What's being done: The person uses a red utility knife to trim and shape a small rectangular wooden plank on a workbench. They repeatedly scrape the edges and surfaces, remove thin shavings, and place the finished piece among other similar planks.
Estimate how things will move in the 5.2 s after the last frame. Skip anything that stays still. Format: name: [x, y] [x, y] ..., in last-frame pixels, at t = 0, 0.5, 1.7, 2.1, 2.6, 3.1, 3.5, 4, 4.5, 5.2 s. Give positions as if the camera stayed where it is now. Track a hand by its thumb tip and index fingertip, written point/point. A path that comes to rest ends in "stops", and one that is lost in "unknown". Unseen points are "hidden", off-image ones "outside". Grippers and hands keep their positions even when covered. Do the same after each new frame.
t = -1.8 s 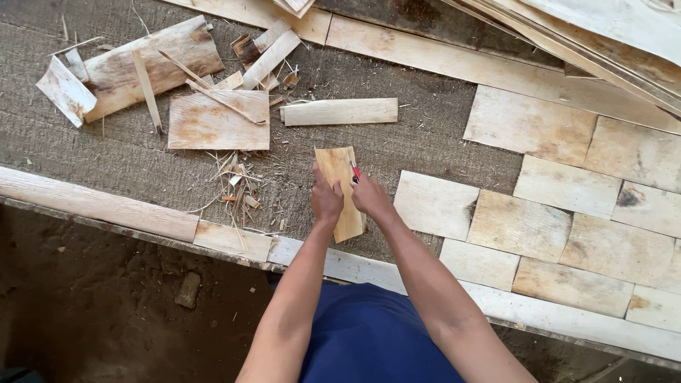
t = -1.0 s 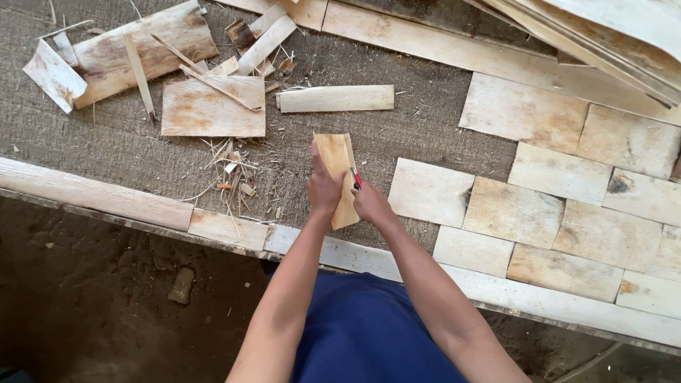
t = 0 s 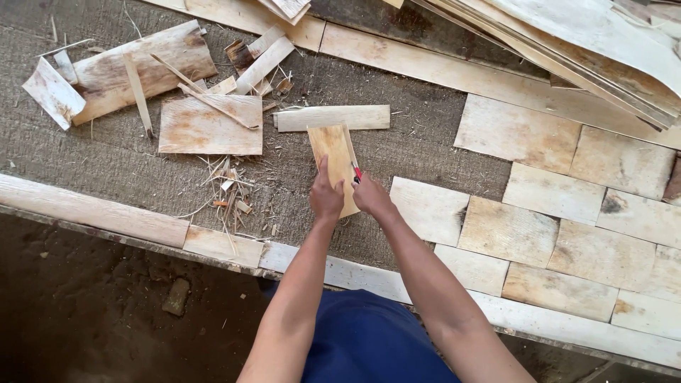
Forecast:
small rectangular tan wooden plank: [334, 170] [337, 169] [307, 197] [311, 212] [335, 211] [362, 201] [341, 180] [348, 177] [346, 199] [343, 200]
red utility knife: [358, 173] [363, 200] [373, 185] [316, 157] [374, 213] [412, 209] [394, 220] [398, 218] [391, 216] [378, 231]
thin pointed wood strip: hidden [354, 159] [362, 156] [275, 150] [236, 153] stops
left hand: [343, 183]/[327, 157] [342, 182]/[326, 156] [303, 204]/[285, 186] [299, 213]/[291, 196] [322, 213]/[315, 195] [359, 240]/[346, 205] [346, 225]/[322, 190] [347, 225]/[319, 191] [367, 236]/[364, 228] [360, 228]/[363, 224]
right hand: [352, 183]/[362, 186] [358, 209]/[366, 210] [363, 198]/[369, 200] [300, 176]/[305, 165] [352, 221]/[362, 213] [386, 209]/[398, 204] [365, 233]/[378, 220] [365, 228]/[380, 224] [365, 224]/[378, 221] [379, 223]/[366, 239]

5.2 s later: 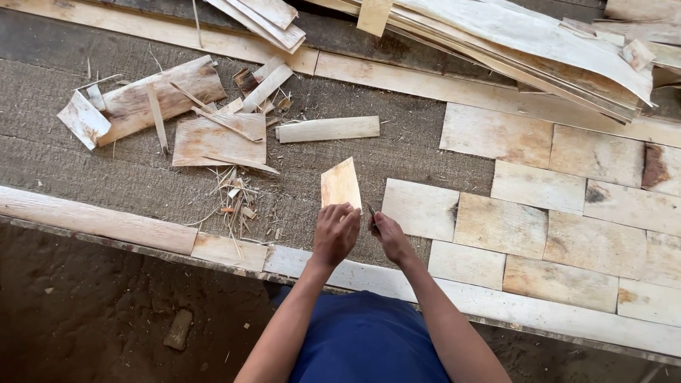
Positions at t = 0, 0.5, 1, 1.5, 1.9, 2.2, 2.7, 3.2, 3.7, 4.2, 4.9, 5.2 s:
small rectangular tan wooden plank: [340, 191] [340, 188] [337, 182] [339, 181] [340, 180] [341, 181] [340, 184] [339, 180] stops
red utility knife: [375, 221] [370, 218] [363, 208] [367, 205] [369, 198] [368, 194] [366, 211] [368, 200] [368, 195] stops
left hand: [357, 216]/[360, 212] [363, 212]/[360, 209] [358, 203]/[355, 202] [362, 200]/[359, 200] [365, 196]/[362, 198] [365, 197]/[362, 199] [364, 201]/[363, 199] [366, 198]/[363, 197] [364, 194]/[363, 194] [364, 197]/[361, 195] [368, 199]/[365, 196] [362, 194]/[359, 193]
right hand: [375, 213]/[365, 231] [369, 214]/[367, 231] [365, 200]/[360, 222] [365, 201]/[371, 223] [366, 191]/[371, 216] [364, 188]/[370, 214] [355, 205]/[363, 227] [367, 197]/[371, 222] [364, 187]/[371, 213] [366, 195]/[369, 219] [362, 184]/[372, 209] [363, 189]/[373, 213]

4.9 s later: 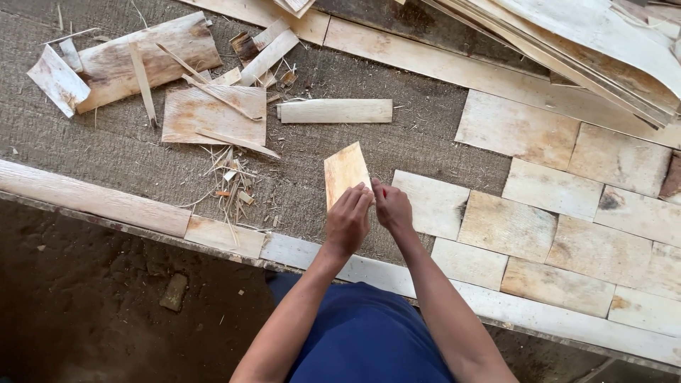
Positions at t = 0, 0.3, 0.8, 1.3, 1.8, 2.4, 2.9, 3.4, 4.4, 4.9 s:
small rectangular tan wooden plank: [347, 177] [345, 175] [346, 173] [344, 175] [345, 173] [346, 177] [344, 178] [333, 172] [325, 175] [324, 174]
red utility knife: [372, 187] [371, 190] [371, 181] [371, 182] [372, 180] [371, 177] [373, 195] [371, 184] [342, 159] [349, 186]
left hand: [375, 201]/[372, 197] [369, 195]/[366, 193] [374, 196]/[372, 193] [366, 190]/[365, 189] [372, 190]/[369, 188] [374, 201]/[373, 200] [374, 203]/[369, 200] [358, 221]/[357, 217] [333, 200]/[328, 164] [332, 199]/[328, 163]
right hand: [370, 181]/[378, 207] [370, 186]/[378, 211] [367, 173]/[378, 201] [369, 175]/[375, 202] [367, 169]/[373, 197] [366, 166]/[369, 192] [373, 160]/[361, 186] [351, 183]/[353, 179] [334, 168]/[346, 169] [342, 197]/[352, 198]

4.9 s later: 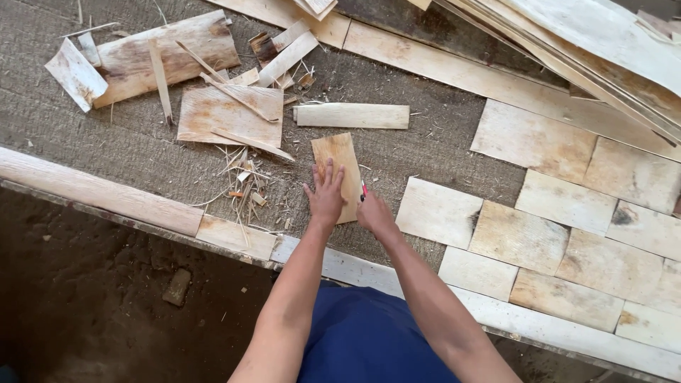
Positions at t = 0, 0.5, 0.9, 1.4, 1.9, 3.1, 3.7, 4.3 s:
small rectangular tan wooden plank: [338, 179] [339, 181] [340, 180] [348, 177] [355, 176] [455, 198] [481, 172] [483, 174]
red utility knife: [364, 193] [373, 226] [378, 216] [378, 225] [399, 221] [506, 232] [539, 197] [538, 199]
left hand: [345, 204]/[342, 168] [346, 202]/[332, 171] [347, 204]/[321, 189] [342, 203]/[330, 196] [371, 210]/[358, 191] [413, 196]/[410, 178] [436, 175]/[435, 162] [439, 177]/[438, 161]
right hand: [356, 204]/[366, 204] [361, 235]/[370, 238] [370, 219]/[370, 220] [367, 224]/[368, 219] [379, 214]/[387, 218] [493, 225]/[500, 219] [525, 195]/[528, 188] [524, 197]/[528, 190]

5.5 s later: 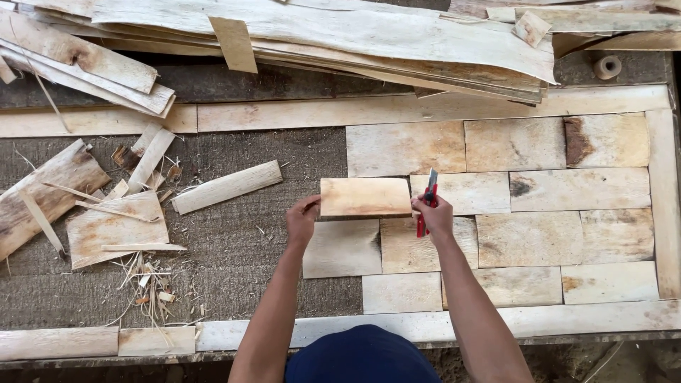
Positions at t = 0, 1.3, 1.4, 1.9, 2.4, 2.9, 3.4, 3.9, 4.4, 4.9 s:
red utility knife: [428, 200] [424, 202] [425, 202] [427, 203] [428, 203] [467, 172] [473, 169] [474, 168] [476, 170] [410, 228]
left hand: [319, 210]/[320, 199] [323, 215]/[322, 204] [323, 214]/[323, 203] [326, 215]/[324, 203] [328, 215]/[324, 204] [340, 183]/[336, 170] [348, 179]/[347, 166] [350, 183]/[348, 167] [347, 182]/[345, 165] [304, 241]/[301, 229]
right hand: [411, 203]/[417, 198] [410, 205]/[412, 199] [411, 205]/[412, 199] [412, 205]/[415, 198] [412, 204]/[416, 199] [455, 175]/[459, 172] [461, 168]/[468, 167] [461, 170]/[468, 169] [460, 171]/[468, 170] [397, 229]/[399, 230]

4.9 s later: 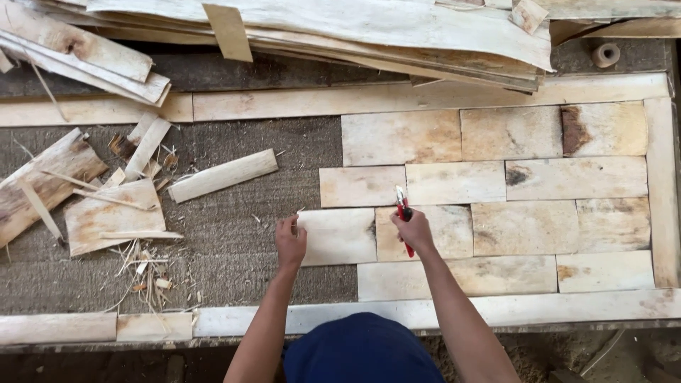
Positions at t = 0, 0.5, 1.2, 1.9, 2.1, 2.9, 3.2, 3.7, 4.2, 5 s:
red utility knife: [404, 216] [391, 254] [394, 262] [395, 262] [395, 263] [397, 261] [396, 261] [396, 262] [396, 261] [391, 266]
left hand: [299, 228]/[296, 217] [303, 254]/[296, 240] [304, 254]/[299, 239] [304, 255]/[298, 238] [305, 256]/[298, 237] [307, 257]/[299, 237] [307, 258]/[299, 238] [307, 258]/[299, 239] [309, 259]/[300, 239] [289, 278]/[290, 268]
right hand: [391, 217]/[393, 218] [376, 256]/[378, 255] [378, 262]/[379, 259] [380, 262]/[380, 258] [380, 263]/[380, 260] [381, 262]/[380, 259] [381, 264]/[381, 260] [380, 263]/[382, 259] [381, 263]/[383, 260] [377, 267]/[377, 265]

